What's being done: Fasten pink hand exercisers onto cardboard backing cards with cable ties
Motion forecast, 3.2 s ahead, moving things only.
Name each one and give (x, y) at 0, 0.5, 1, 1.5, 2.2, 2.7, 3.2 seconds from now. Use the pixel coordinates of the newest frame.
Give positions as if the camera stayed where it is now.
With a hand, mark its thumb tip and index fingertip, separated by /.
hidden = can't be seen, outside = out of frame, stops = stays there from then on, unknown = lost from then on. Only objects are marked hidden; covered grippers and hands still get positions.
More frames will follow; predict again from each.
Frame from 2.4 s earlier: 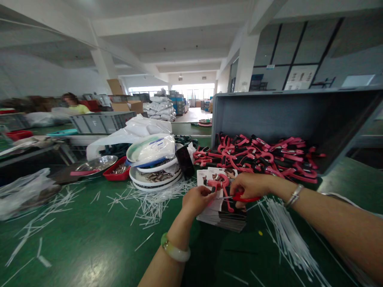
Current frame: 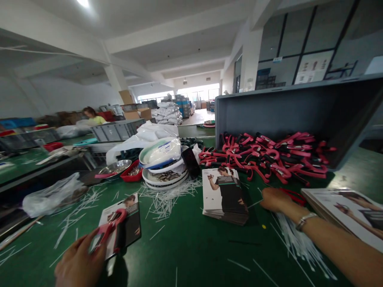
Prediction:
white cable tie: hidden hidden hidden hidden (281, 209) (265, 218) (246, 208)
left hand: (110, 233)/(103, 228) (217, 195)/(212, 186) (212, 193)/(209, 189) (211, 194)/(209, 195) (214, 193)/(212, 188) (217, 198)/(215, 186) (220, 190)/(216, 183)
right hand: (265, 203)/(264, 204) (264, 186)/(265, 189) (247, 174)/(246, 168) (265, 198)/(267, 200) (270, 192)/(273, 194) (242, 189)/(247, 193) (236, 200)/(234, 196)

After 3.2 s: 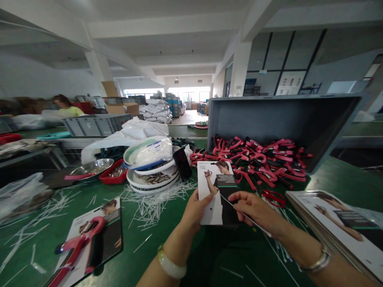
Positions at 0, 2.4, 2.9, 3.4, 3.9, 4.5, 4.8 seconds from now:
printed cardboard backing card: (217, 193) (206, 201) (187, 193) (212, 195) (215, 195) (211, 198) (213, 202)
white cable tie: (242, 214) (217, 181) (202, 191) hidden hidden hidden hidden
left hand: (215, 194)/(210, 187) (201, 198)/(205, 200) (193, 194)/(193, 192) (203, 197)/(204, 196) (213, 198)/(212, 192) (209, 194)/(201, 182) (206, 204)/(202, 188)
right hand: (232, 205)/(229, 201) (212, 183)/(211, 185) (205, 192)/(203, 198) (213, 179)/(206, 184) (227, 184)/(223, 177) (249, 190)/(247, 193) (256, 203)/(254, 204)

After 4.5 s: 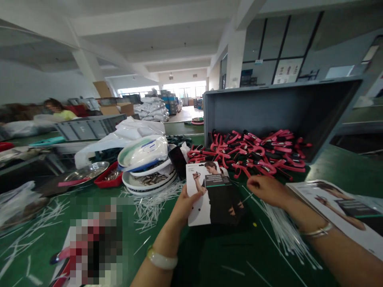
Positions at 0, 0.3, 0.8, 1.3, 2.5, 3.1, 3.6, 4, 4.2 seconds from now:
printed cardboard backing card: (209, 195) (212, 200) (213, 196) (216, 196) (213, 191) (215, 193) (212, 186) stops
white cable tie: hidden hidden (267, 202) (235, 193) (228, 199) (224, 204) (219, 199) (218, 200) (217, 206)
left hand: (206, 193)/(198, 181) (203, 203)/(200, 187) (204, 205)/(199, 184) (206, 205)/(204, 188) (212, 206)/(211, 191) (212, 206)/(215, 202) (219, 194)/(225, 192) (219, 193)/(218, 193) (220, 195)/(218, 200)
right hand: (247, 185)/(245, 188) (256, 197)/(253, 199) (258, 187)/(258, 192) (247, 178)/(251, 181) (224, 197)/(228, 200) (228, 212)/(224, 203) (230, 198)/(225, 197) stops

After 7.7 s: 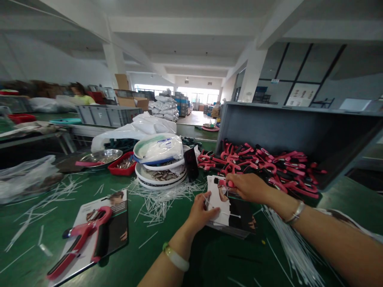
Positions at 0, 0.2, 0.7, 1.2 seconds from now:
pink and black hand exerciser: (229, 186) (225, 200) (223, 204) (225, 206)
right hand: (231, 188)/(228, 183) (226, 207)/(223, 202) (232, 211)/(228, 205) (234, 209)/(229, 209)

